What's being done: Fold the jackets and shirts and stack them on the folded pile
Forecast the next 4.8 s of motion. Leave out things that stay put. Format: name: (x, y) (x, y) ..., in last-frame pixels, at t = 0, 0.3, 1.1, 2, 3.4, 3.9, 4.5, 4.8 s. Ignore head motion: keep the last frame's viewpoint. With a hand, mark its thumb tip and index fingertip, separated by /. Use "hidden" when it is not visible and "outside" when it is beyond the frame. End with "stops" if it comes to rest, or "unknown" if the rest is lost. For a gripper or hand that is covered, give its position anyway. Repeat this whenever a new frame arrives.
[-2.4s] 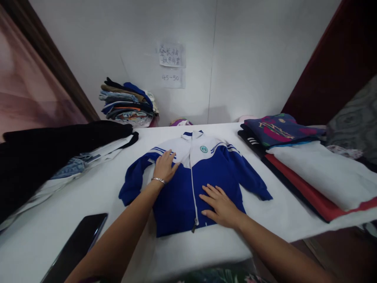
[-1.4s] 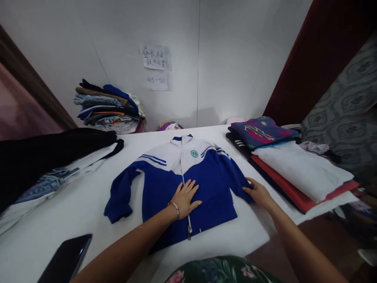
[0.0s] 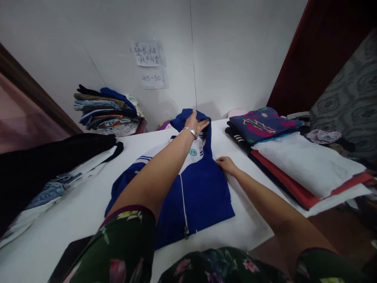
blue and white zip jacket: (184, 182) (184, 181) (186, 181) (175, 185) (176, 186) (175, 187) (175, 187) (181, 186)
right hand: (213, 160)/(217, 162) (215, 169)/(218, 174) (218, 175)/(218, 175) (188, 210)/(182, 202) (192, 168)/(189, 162) (181, 150)/(187, 144) (181, 164)/(185, 155) (183, 167)/(186, 158)

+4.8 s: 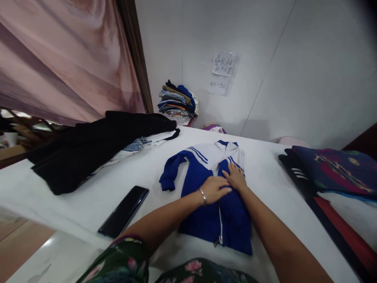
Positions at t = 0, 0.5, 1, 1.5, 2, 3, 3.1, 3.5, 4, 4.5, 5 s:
blue and white zip jacket: (212, 187) (213, 189) (213, 190) (215, 189) (215, 190) (211, 192) (211, 192) (213, 189) (220, 191) (226, 190) (228, 185)
left hand: (229, 189)/(231, 186) (175, 170)/(170, 173) (174, 160)/(179, 160) (164, 159)/(158, 154) (161, 141)/(157, 136) (202, 160)/(203, 153) (203, 162)/(206, 155) (194, 172)/(192, 164) (208, 182)/(209, 175) (221, 173)/(222, 174) (215, 150)/(221, 157)
right hand: (223, 171)/(227, 164) (223, 171)/(228, 165) (224, 171)/(228, 165) (224, 172)/(228, 165) (224, 171)/(228, 165) (212, 145)/(206, 148) (211, 149)/(205, 153) (231, 135)/(223, 136) (267, 105)/(255, 109) (289, 118)/(273, 122) (215, 211)/(209, 207)

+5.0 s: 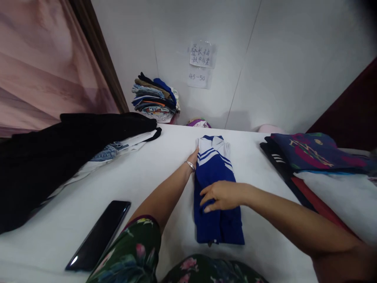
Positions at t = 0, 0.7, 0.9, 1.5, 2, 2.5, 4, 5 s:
left hand: (201, 147)/(208, 153) (202, 167)/(198, 166) (204, 180)/(196, 170) (221, 227)/(216, 202) (213, 235)/(214, 209) (212, 230)/(218, 221) unknown
right hand: (206, 215)/(200, 210) (219, 195)/(214, 187) (222, 197)/(220, 184) (210, 176)/(214, 161) (215, 164)/(222, 155) (217, 166)/(218, 155) (209, 157)/(211, 153) (219, 143)/(218, 136)

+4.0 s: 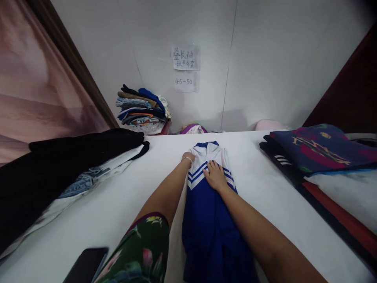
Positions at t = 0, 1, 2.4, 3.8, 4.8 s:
right hand: (204, 170)/(206, 163) (215, 149)/(212, 141) (206, 148)/(206, 151) (214, 147)/(211, 142) (217, 140)/(219, 139)

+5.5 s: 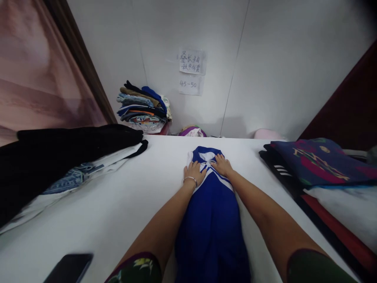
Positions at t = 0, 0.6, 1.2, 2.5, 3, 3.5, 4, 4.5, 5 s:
blue and white zip jacket: (212, 201) (213, 211) (216, 218) (218, 239) (230, 260) (214, 194) (214, 198) (215, 203) (215, 202)
left hand: (207, 170)/(202, 165) (201, 193)/(199, 183) (183, 282)/(198, 246) outside outside/(214, 258) (199, 168)/(200, 176) (196, 198)/(186, 191) (195, 207)/(184, 217) (181, 202)/(177, 211)
right hand: (211, 164)/(214, 157) (229, 227)/(223, 208) (261, 282)/(242, 251) outside/(224, 274) outside/(254, 275) (226, 177)/(222, 177) (243, 211)/(243, 211) (245, 229)/(252, 235) (252, 225)/(257, 230)

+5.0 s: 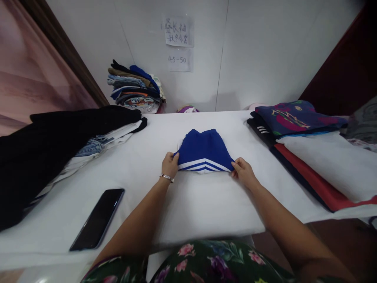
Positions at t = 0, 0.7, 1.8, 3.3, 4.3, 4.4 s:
blue and white zip jacket: (204, 152) (203, 156) (203, 154) (204, 154) (193, 170) (193, 170)
left hand: (179, 155)/(176, 161) (178, 156)/(178, 164) (185, 136)/(181, 144) (179, 149)/(175, 148) (163, 156)/(151, 153) (169, 158)/(158, 149)
right hand: (230, 162)/(235, 166) (230, 163)/(231, 166) (214, 137)/(220, 135) (228, 138)/(229, 137) (228, 158)/(232, 150) (220, 153)/(222, 142)

